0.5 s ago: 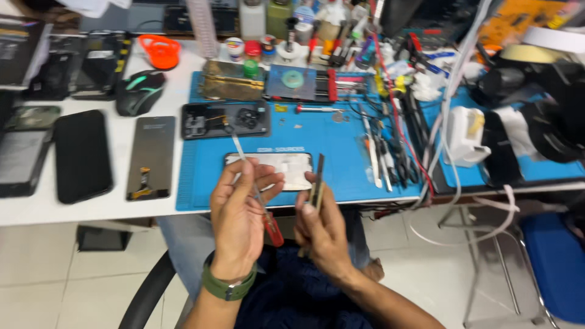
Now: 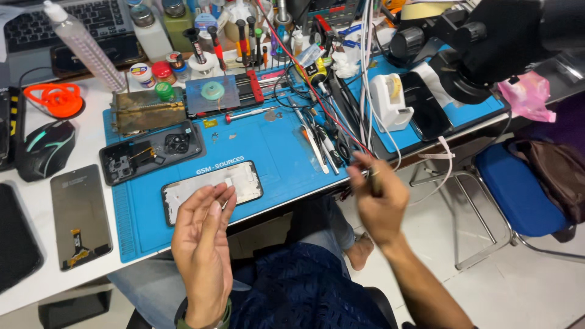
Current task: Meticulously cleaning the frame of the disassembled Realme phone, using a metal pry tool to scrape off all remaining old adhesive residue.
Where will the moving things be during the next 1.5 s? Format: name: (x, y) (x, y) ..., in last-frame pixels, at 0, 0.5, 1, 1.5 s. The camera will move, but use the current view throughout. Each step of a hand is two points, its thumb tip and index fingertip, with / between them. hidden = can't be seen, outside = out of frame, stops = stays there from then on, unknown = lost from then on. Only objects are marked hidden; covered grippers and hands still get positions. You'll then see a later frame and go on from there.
red-handled metal pry tool: (362, 172) (560, 107) hidden hidden
small wooden-handled brush: (375, 182) (579, 124) (506, 82) (545, 82)
left hand: (216, 212)/(214, 194) (244, 217)/(244, 209) (233, 230)/(230, 225) (233, 235)/(231, 230)
right hand: (353, 178)/(358, 163) (550, 116)/(563, 112) (501, 88)/(503, 90) (508, 71)/(536, 89)

